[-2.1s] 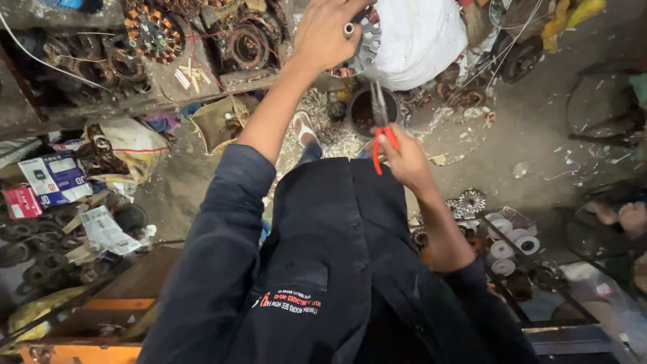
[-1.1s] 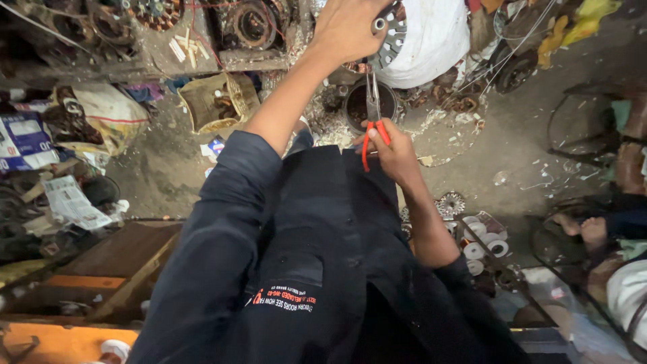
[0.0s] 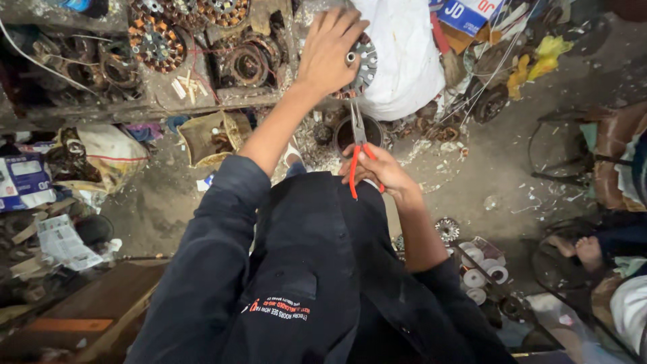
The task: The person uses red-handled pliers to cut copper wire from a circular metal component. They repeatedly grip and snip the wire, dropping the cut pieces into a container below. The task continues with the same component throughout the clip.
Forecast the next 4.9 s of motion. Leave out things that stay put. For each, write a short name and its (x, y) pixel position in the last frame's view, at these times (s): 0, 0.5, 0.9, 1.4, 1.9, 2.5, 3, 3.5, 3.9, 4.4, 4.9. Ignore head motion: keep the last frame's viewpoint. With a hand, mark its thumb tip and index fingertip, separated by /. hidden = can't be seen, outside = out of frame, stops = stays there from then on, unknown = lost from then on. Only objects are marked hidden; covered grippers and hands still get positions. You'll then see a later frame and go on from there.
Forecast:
red-handled long-nose pliers: (360, 144) (359, 133) (355, 127) (358, 136) (604, 219) (430, 154) (393, 140) (386, 124) (386, 119) (379, 120) (381, 120)
round slotted metal stator with copper coils: (348, 66) (350, 64) (351, 61) (346, 66) (346, 61) (344, 57) (342, 54) (346, 56) stops
left hand: (352, 53)/(362, 22) (355, 53)/(365, 25) (351, 48)/(365, 25) (350, 49)/(362, 28) (351, 47)/(360, 27) (347, 46)/(358, 23) (342, 38)/(351, 7) (344, 40)/(355, 11) (344, 39)/(352, 8) (342, 36)/(350, 4) (344, 38)/(356, 4)
right hand: (361, 153)/(348, 154) (357, 141)/(345, 143) (354, 137)/(348, 140) (356, 142)/(359, 139) (458, 163)/(461, 133) (391, 123)/(402, 60) (391, 142)/(391, 134) (384, 132)/(387, 115) (387, 126)/(389, 109) (379, 125)/(380, 109) (383, 127)/(384, 109)

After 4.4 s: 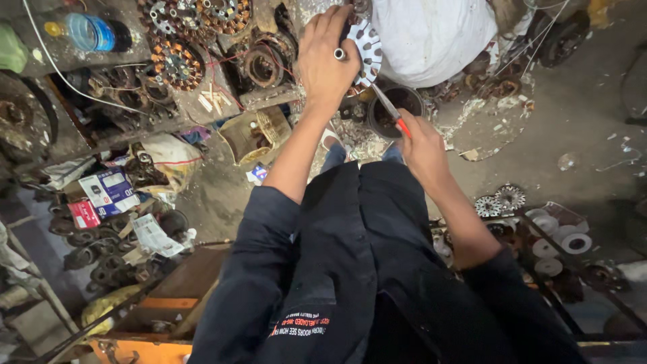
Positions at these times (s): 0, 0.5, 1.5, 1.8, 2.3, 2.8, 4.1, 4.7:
right hand: (400, 126)/(399, 109) (406, 126)/(403, 106) (406, 128)/(403, 105) (411, 129)/(405, 105) (398, 128)/(398, 116) (402, 129)/(404, 119) (403, 137)/(389, 142) (414, 124)/(396, 131)

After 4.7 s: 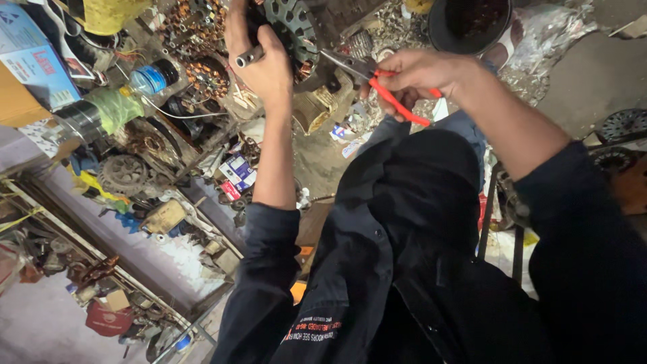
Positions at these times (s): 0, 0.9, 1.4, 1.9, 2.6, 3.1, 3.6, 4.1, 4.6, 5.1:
red-handled long-nose pliers: (374, 79) (394, 84) outside outside (379, 98) (367, 90) (366, 91) (366, 94) (362, 89) (358, 93)
round slotted metal stator with copper coils: (280, 42) (289, 47) (279, 53) (281, 70) (284, 61) (286, 65) (291, 66) (290, 69) (286, 74) (287, 74)
left hand: (259, 32)/outside (266, 33)/(250, 19) (258, 40)/(241, 9) (266, 64)/(249, 42) (265, 47)/(258, 49) (266, 46)/(259, 50) (273, 50)/(265, 53) (276, 57)/(264, 51) (276, 66)/(260, 40) (276, 65)/(258, 36)
right hand: (378, 84)/(366, 96) (398, 101)/(397, 83) outside outside (384, 110)/(381, 90) (375, 98)/(360, 75) (373, 96)/(359, 77) (383, 103)/(369, 85) (375, 96)/(360, 81) (373, 101)/(359, 87)

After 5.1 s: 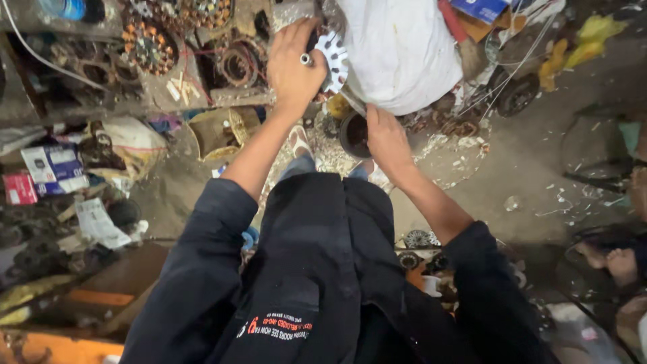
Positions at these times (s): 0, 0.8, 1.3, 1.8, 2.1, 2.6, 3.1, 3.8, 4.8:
red-handled long-nose pliers: (364, 112) (386, 139) (426, 175) (381, 182) (340, 162) (338, 155) (344, 143) (338, 149) (375, 156)
round slotted metal stator with copper coils: (317, 64) (316, 57) (307, 72) (310, 84) (315, 88) (316, 90) (321, 82) (313, 88) (318, 79)
left hand: (313, 51)/(315, 18) (312, 45)/(317, 14) (310, 64)/(317, 31) (320, 67)/(334, 58) (320, 72)/(335, 60) (317, 74)/(334, 58) (321, 71)/(335, 59) (317, 72)/(331, 60) (318, 61)/(334, 44)
right hand: (372, 125)/(369, 107) (378, 141)/(375, 136) (419, 173)/(417, 168) (380, 185)/(373, 174) (340, 171)/(331, 160) (337, 164)/(329, 153) (341, 155)/(345, 146) (341, 154)/(328, 152) (365, 160)/(367, 155)

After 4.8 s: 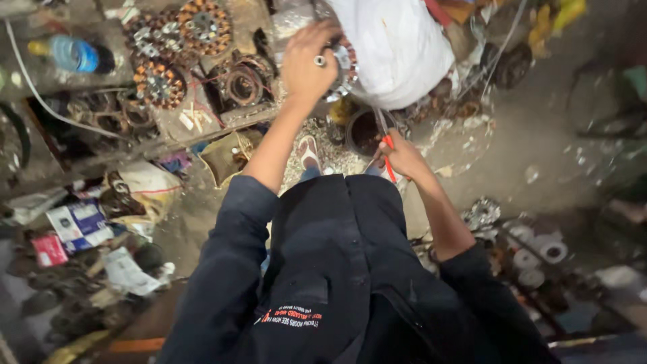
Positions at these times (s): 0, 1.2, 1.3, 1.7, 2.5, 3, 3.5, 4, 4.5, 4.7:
red-handled long-nose pliers: (387, 139) (366, 116) (364, 116) (363, 113) (356, 110) (353, 114) (400, 151) (425, 167) (411, 110) (386, 54)
left hand: (326, 50)/(338, 32) (321, 46)/(328, 31) (322, 47)/(332, 30) (321, 46)/(332, 26) (323, 53)/(334, 33) (317, 56)/(329, 37) (320, 57)/(331, 37) (322, 55)/(327, 30) (333, 60)/(322, 47) (327, 55)/(313, 50)
right hand: (379, 143)/(378, 139) (372, 128)/(372, 111) (370, 125)/(371, 108) (368, 129)/(369, 118) (360, 118)/(360, 100) (359, 130)/(360, 117) (395, 154)/(396, 148) (422, 170)/(418, 163) (398, 115)/(401, 110) (373, 50)/(374, 51)

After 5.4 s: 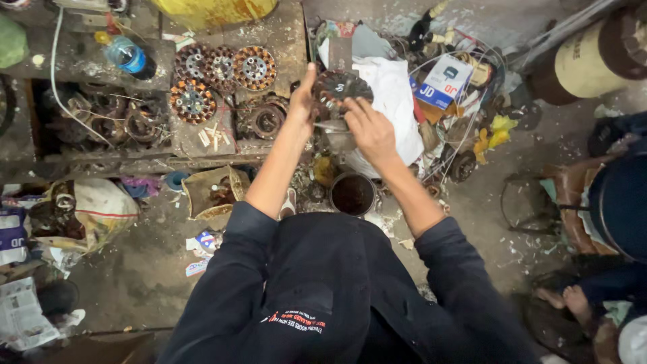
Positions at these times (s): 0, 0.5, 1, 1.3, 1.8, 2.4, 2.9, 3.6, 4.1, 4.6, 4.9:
red-handled long-nose pliers: (403, 136) (408, 159) (395, 149) (395, 144) (384, 150) (373, 144) (400, 243) (377, 169) (370, 162) (369, 167) (399, 186)
round slotted metal stator with copper coils: (342, 97) (351, 101) (348, 108) (347, 110) (344, 110) (348, 106) (347, 118) (348, 116) (346, 115) (343, 117) (349, 114)
left hand: (315, 66)/(332, 75) (344, 94)/(333, 77) (353, 82)/(346, 75) (353, 83)/(347, 78) (356, 84)/(351, 82) (357, 82)/(352, 79) (356, 92)/(345, 90) (358, 90)/(351, 87) (357, 91)/(351, 86) (355, 94)/(347, 86) (348, 96)/(333, 89)
right hand: (353, 118)/(349, 112) (395, 158)/(398, 152) (393, 153)/(396, 149) (393, 148)/(398, 143) (382, 149)/(374, 155) (372, 147)/(373, 137) (392, 227)/(393, 226) (372, 171)/(378, 172) (377, 169)/(380, 164) (365, 169)/(371, 167) (396, 191)/(401, 191)

